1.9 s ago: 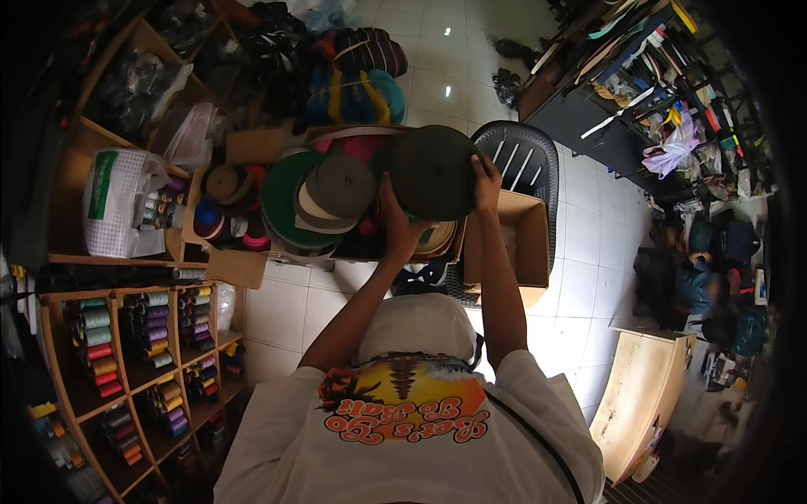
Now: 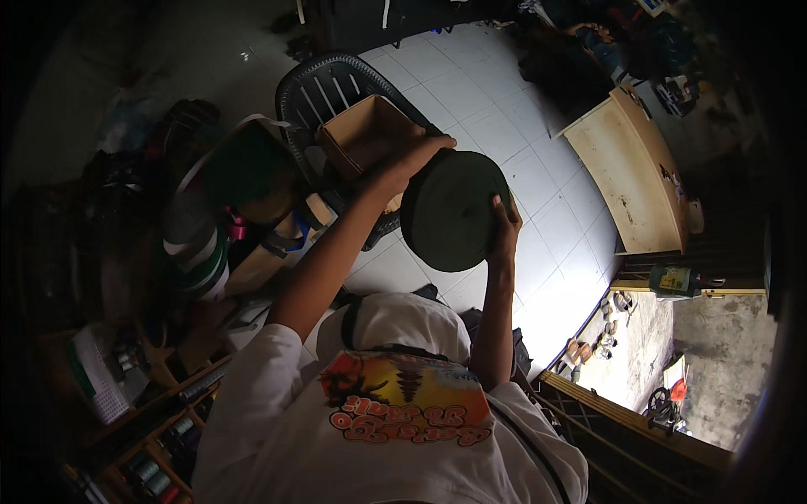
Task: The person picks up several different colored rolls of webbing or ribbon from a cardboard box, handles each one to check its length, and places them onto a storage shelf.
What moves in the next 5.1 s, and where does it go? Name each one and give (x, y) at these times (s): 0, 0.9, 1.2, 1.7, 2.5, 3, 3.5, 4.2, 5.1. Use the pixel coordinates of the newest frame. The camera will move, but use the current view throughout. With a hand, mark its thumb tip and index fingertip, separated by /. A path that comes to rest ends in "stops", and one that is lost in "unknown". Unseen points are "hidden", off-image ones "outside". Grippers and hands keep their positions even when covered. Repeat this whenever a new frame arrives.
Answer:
dark olive webbing roll: (455, 210) (554, 221) (570, 175) (581, 127) (544, 6) outside outside hidden hidden
left hand: (458, 145)/(446, 147) (598, 197)/(582, 192) (603, 147)/(594, 152) (607, 114)/(598, 113) outside outside outside unknown
right hand: (495, 198)/(494, 185) (589, 209)/(588, 204) (602, 163)/(603, 163) (604, 116)/(613, 125) outside outside outside unknown

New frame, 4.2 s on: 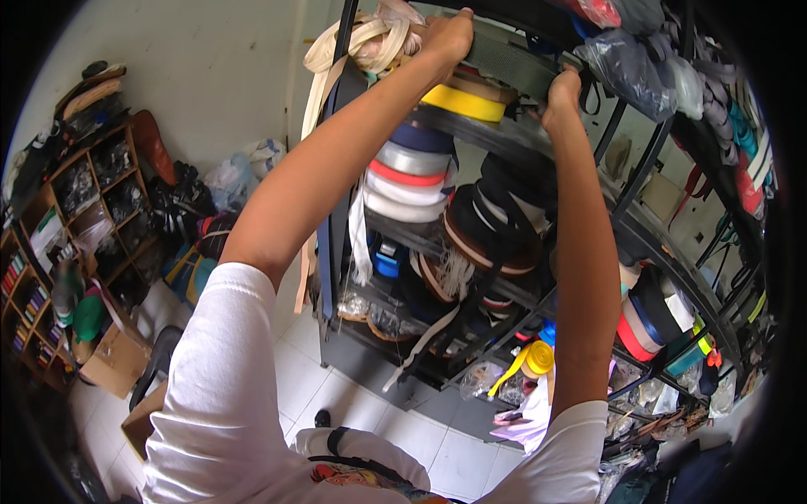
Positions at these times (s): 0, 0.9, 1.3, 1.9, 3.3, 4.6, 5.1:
dark olive webbing roll: (507, 60) (479, 67) (472, 59) stops
left hand: (459, 12)/(434, 21) (443, 19)/(412, 24) (444, 69)/(420, 61) (262, 391)/(257, 389) (86, 472)/(85, 463) (93, 356)/(98, 355) (94, 339)/(96, 342)
right hand: (565, 66)/(551, 75) (514, 49)/(525, 70) (528, 45)/(538, 52) (254, 382)/(254, 383) (88, 461)/(93, 464) (123, 335)/(136, 341) (107, 329)/(123, 340)

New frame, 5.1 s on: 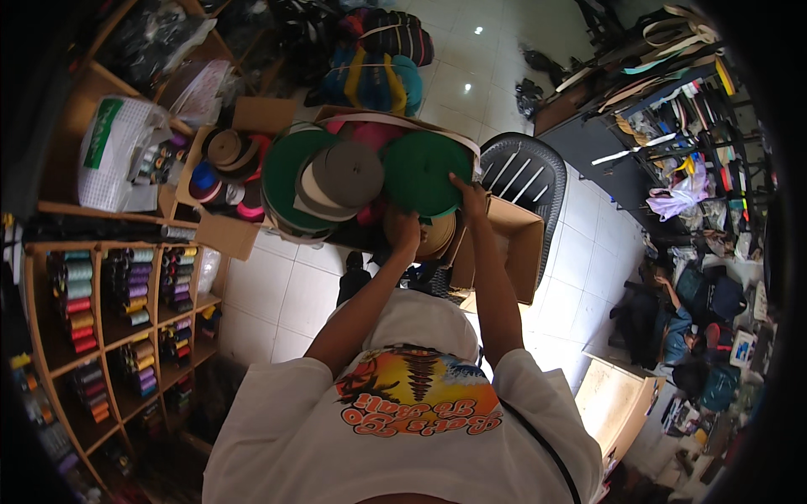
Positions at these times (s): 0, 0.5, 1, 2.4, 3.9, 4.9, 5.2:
bright green webbing roll: (427, 173) (467, 193) (512, 257) (610, 381) (691, 271) hidden hidden
left hand: (419, 210)/(418, 212) (438, 240)/(435, 244) (467, 233)/(467, 229) (617, 343)/(602, 340) (689, 255)/(681, 246) unknown
right hand: (452, 177)/(459, 179) (500, 212)/(498, 209) (533, 282)/(533, 271) (612, 388)/(612, 376) (701, 254)/(700, 240) unknown

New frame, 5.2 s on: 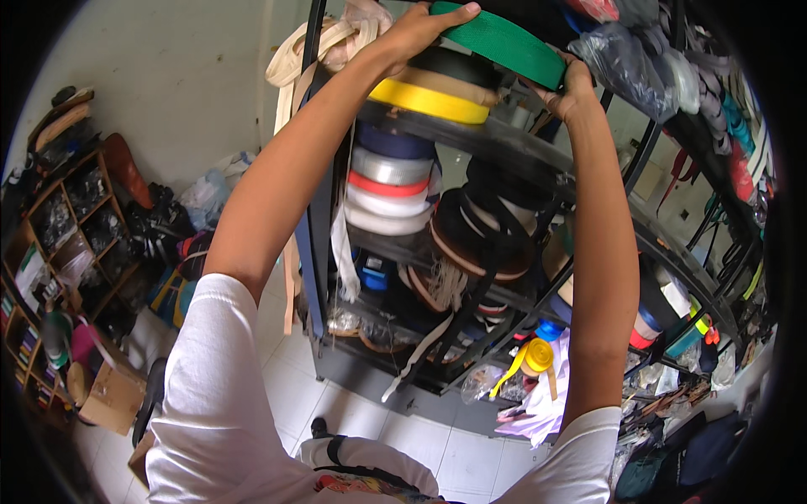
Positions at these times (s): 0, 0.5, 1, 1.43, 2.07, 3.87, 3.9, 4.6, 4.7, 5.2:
bright green webbing roll: (501, 45) (444, 41) (453, 42) (415, 35) stops
tan webbing roll: (78, 383) (78, 383) (78, 383) (78, 383) (78, 383) (78, 383) (78, 383) (94, 389) stops
left hand: (476, 9)/(465, 14) (432, 20)/(404, 22) (429, 31)/(425, 15) (373, 70)/(367, 70) (212, 455)/(214, 450) (58, 424)/(60, 418) (59, 419)/(61, 415) (93, 392)/(93, 383) (93, 393)/(91, 381) (91, 388)/(91, 375)
right hand: (560, 51)/(542, 53) (512, 38)/(493, 45) (522, 39)/(511, 53) (475, 96)/(480, 93) (215, 453)/(216, 448) (86, 437)/(92, 431) (86, 434)/(92, 427) (105, 387)/(118, 384) (100, 383)/(115, 384) (104, 374)/(114, 383)

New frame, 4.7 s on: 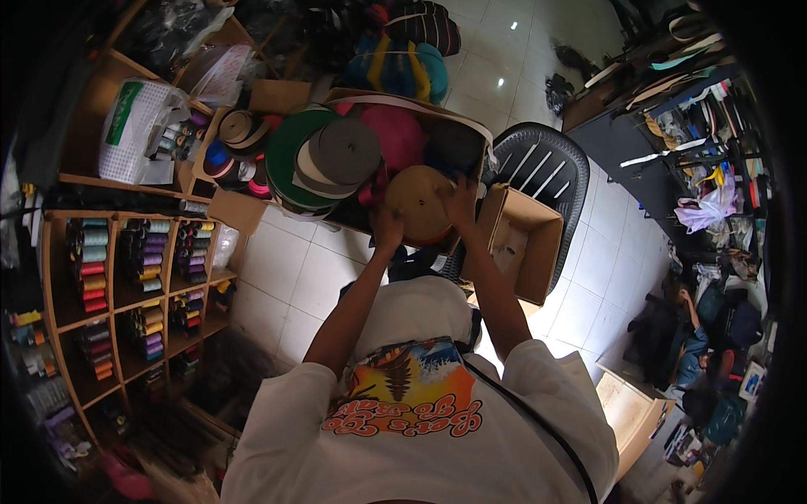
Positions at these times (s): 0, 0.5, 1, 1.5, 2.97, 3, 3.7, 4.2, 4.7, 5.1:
tan webbing roll: (420, 203) (421, 202) (428, 204) (435, 199) (590, 434) (595, 431) (688, 362) (738, 290) (765, 197) hidden
left hand: (403, 212)/(387, 196) (402, 206)/(386, 187) (413, 211)/(400, 205) (416, 201)/(406, 191) (589, 417)/(584, 401) (593, 416)/(589, 400) (680, 359)/(675, 346) (733, 289)/(726, 273) (761, 190)/(752, 168) unknown
right hand: (435, 186)/(460, 174) (448, 166)/(451, 175) (455, 196)/(463, 194) (487, 196)/(480, 196) (603, 442)/(597, 430) (609, 440)/(604, 428) (679, 378)/(674, 367) (733, 297)/(731, 285) (754, 208)/(762, 194) unknown

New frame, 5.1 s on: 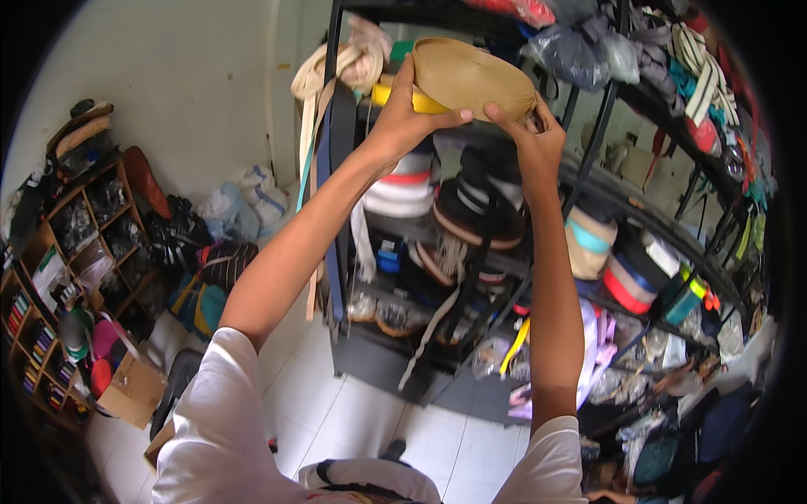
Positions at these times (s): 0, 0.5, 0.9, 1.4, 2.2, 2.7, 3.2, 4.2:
tan webbing roll: (473, 79) (457, 35) (448, 37) (445, 36) (444, 40) hidden hidden hidden
left hand: (472, 116)/(436, 57) (456, 38)/(425, 28) (446, 41)/(422, 39) (444, 38)/(418, 33) (279, 419)/(278, 414) outside outside (89, 413)/(91, 410)
right hand: (491, 108)/(515, 86) (467, 38)/(488, 45) (455, 39)/(484, 52) (476, 41)/(494, 49) (282, 414)/(282, 412) outside outside (102, 412)/(109, 405)

